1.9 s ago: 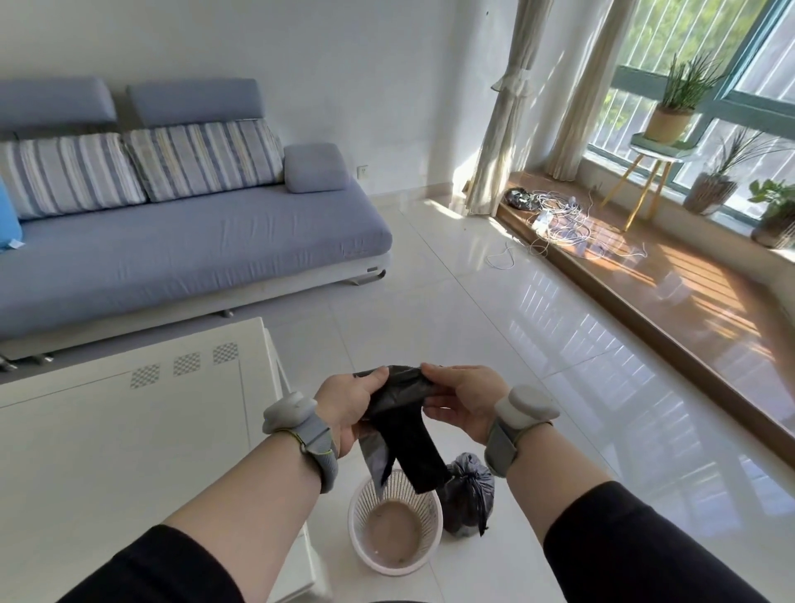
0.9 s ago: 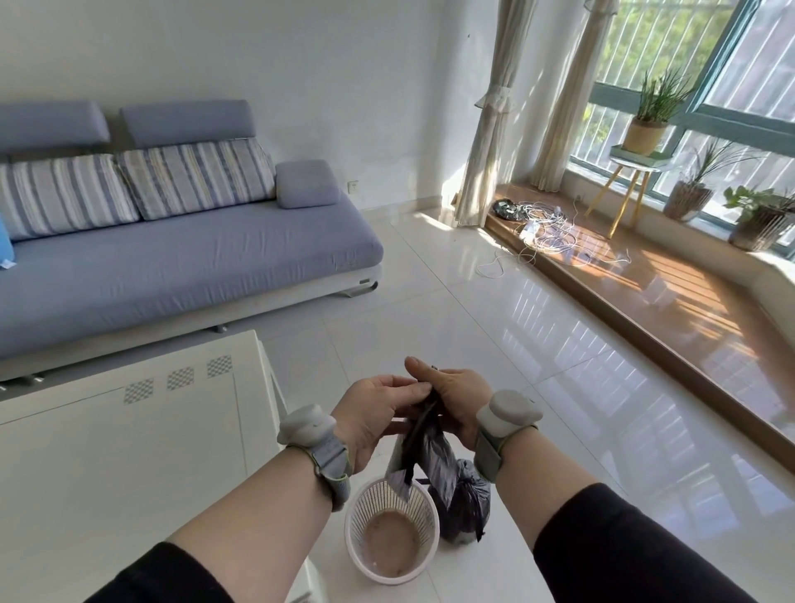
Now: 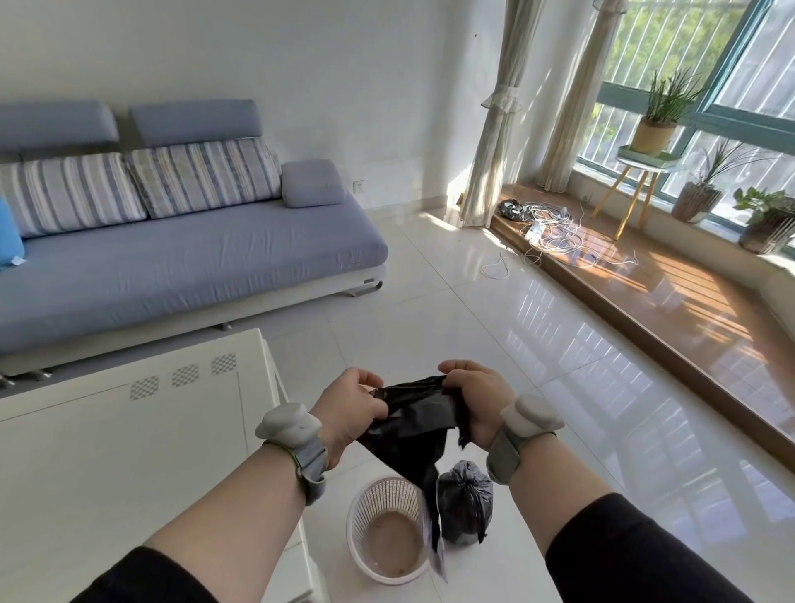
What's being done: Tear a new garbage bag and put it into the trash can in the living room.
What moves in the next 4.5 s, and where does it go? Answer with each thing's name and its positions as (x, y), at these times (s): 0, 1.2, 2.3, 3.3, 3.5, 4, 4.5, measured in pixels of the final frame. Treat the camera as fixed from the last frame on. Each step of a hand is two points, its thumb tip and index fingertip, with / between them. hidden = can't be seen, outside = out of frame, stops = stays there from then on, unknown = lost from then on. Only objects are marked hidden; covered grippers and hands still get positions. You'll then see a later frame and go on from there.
empty black garbage bag: (416, 429) (404, 442) (401, 437) (413, 402) (411, 400) (412, 411) (393, 409)
left hand: (387, 414)/(385, 387) (356, 382)/(352, 361) (412, 389)/(409, 394) (358, 409)/(349, 407) (340, 405)/(328, 401) (381, 422)/(363, 406) (341, 383)/(361, 379)
right hand: (444, 390)/(437, 372) (408, 393)/(421, 401) (396, 409)/(423, 403) (452, 364)/(445, 368) (465, 369)/(455, 374) (462, 376)/(453, 375) (430, 402)/(431, 397)

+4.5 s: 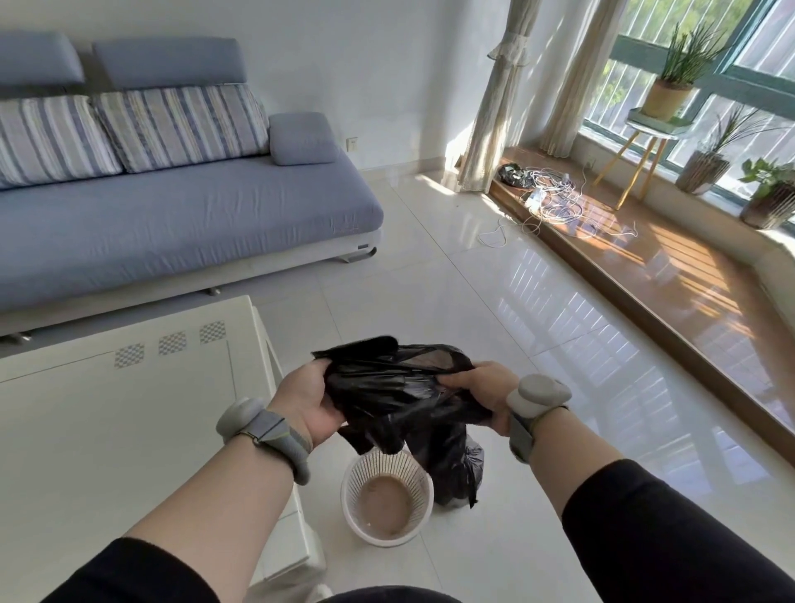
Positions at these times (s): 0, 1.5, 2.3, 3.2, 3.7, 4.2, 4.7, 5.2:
empty black garbage bag: (397, 393) (389, 394) (367, 402) (339, 402) (350, 415) (376, 391) (383, 383) (360, 432)
left hand: (342, 364)/(363, 360) (328, 374)/(340, 368) (311, 383)/(323, 370) (298, 372)/(306, 367) (303, 397)/(299, 402) (316, 389)/(327, 396) (333, 398)/(350, 394) (312, 424)/(323, 422)
right hand: (437, 386)/(438, 381) (430, 401)/(427, 396) (417, 400)/(415, 391) (380, 403)/(394, 390) (405, 355)/(403, 358) (460, 352)/(447, 361) (426, 393)/(414, 393) (420, 437)/(429, 451)

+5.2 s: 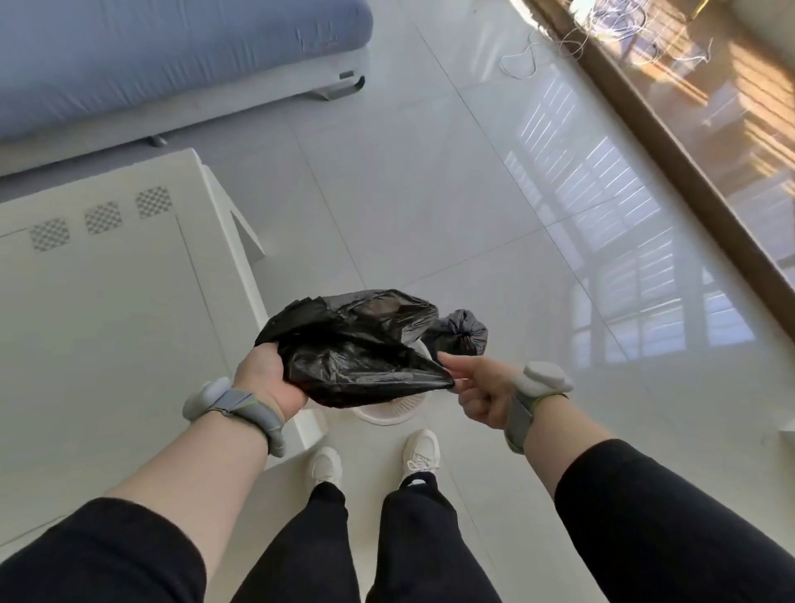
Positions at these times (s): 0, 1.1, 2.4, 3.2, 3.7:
empty black garbage bag: (354, 351) (385, 375) (393, 382) (409, 370) (400, 374)
left hand: (291, 339)/(305, 333) (362, 374)/(376, 385) (380, 393)/(384, 378) (367, 356)/(370, 356) (370, 376)/(369, 366)
right hand: (434, 359)/(444, 377) (420, 373)/(405, 377) (419, 387)/(410, 379) (429, 396)/(417, 383) (432, 384)/(419, 373)

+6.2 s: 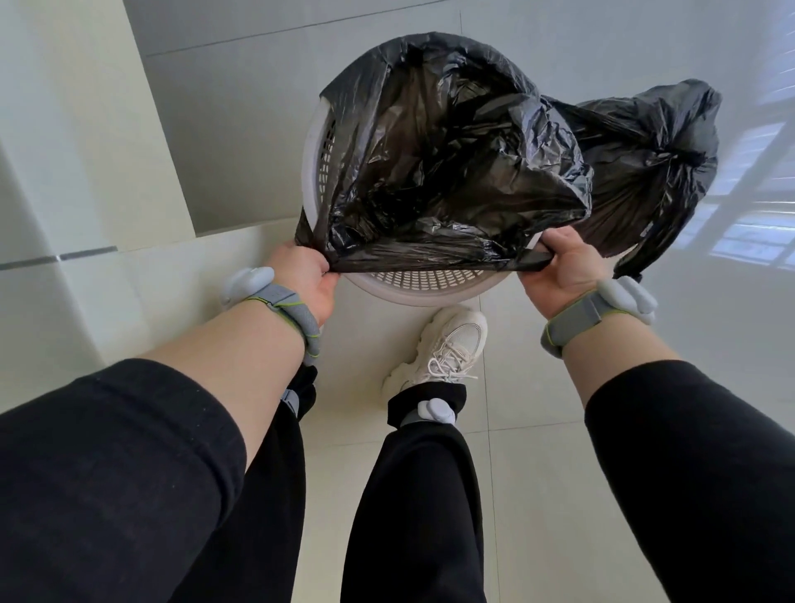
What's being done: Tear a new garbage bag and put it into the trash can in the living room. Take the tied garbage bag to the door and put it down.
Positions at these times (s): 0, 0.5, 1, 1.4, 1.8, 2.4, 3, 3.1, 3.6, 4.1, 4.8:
empty black garbage bag: hidden (458, 176) (446, 174) (439, 158) (449, 161) (425, 171) (425, 171) (425, 171) (425, 171) (425, 171) hidden
tied full black garbage bag: (646, 174) (646, 174) (646, 174) (646, 174) (646, 174) (646, 174) (633, 167) (625, 176) (727, 201) outside outside

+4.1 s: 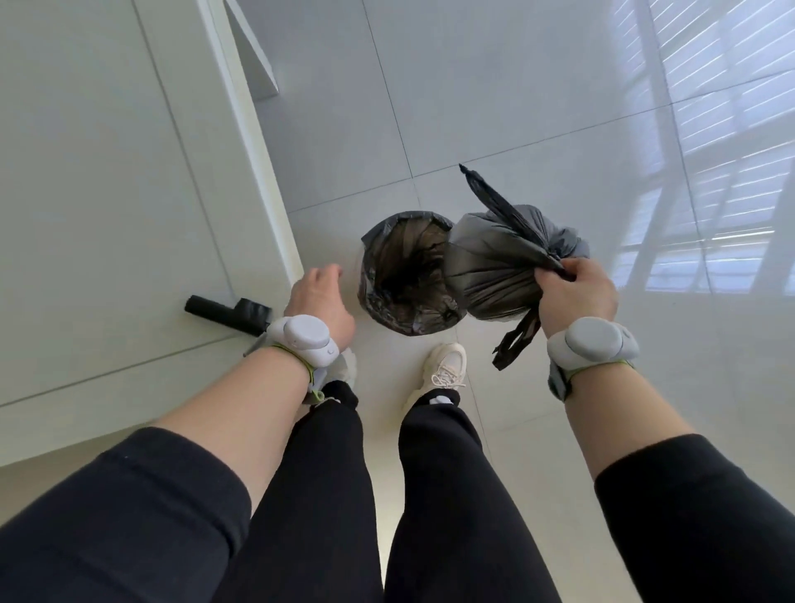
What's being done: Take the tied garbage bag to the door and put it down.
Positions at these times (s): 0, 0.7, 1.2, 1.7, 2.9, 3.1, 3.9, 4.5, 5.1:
tied full black garbage bag: (507, 264) (349, 271) (330, 275) (242, 312) outside hidden outside hidden hidden
roll of black garbage bags: (227, 315) (255, 318) (255, 317) (114, 350) outside outside outside outside hidden
left hand: (333, 303)/(337, 265) (214, 330)/(240, 298) (227, 330)/(228, 309) (81, 387)/(59, 378) unknown
right hand: (544, 264)/(546, 259) (373, 274)/(377, 269) (353, 268)/(356, 261) (241, 280)/(235, 283) unknown

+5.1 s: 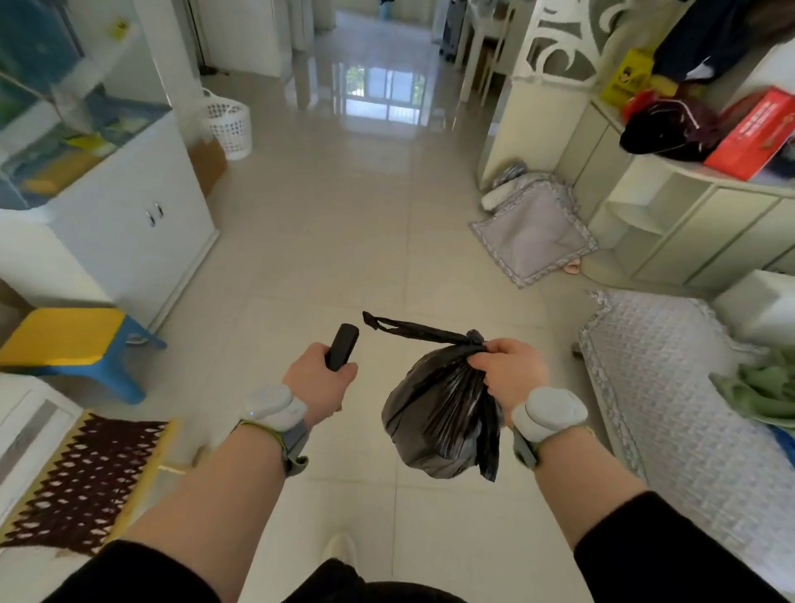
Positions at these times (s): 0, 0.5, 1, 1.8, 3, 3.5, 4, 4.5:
tied full black garbage bag: (441, 413) (416, 248) (404, 162) (396, 84) (438, 42) (456, 34) (473, 33) (494, 32)
roll of black garbage bags: (340, 349) (369, 201) (372, 135) (372, 66) (427, 32) (447, 25) (467, 24) (486, 22)
left hand: (351, 361)/(338, 361) (377, 203)/(369, 212) (378, 136)/(371, 142) (375, 68)/(372, 72) (428, 33)/(426, 36) (447, 25)/(444, 29) (468, 25)/(465, 28) (486, 23)/(484, 25)
right hand: (470, 357)/(469, 349) (440, 214)/(438, 214) (421, 136)/(418, 137) (408, 68)/(406, 70) (446, 33)/(448, 34) (466, 28)/(466, 28) (482, 27)/(483, 28) (502, 26)/(503, 29)

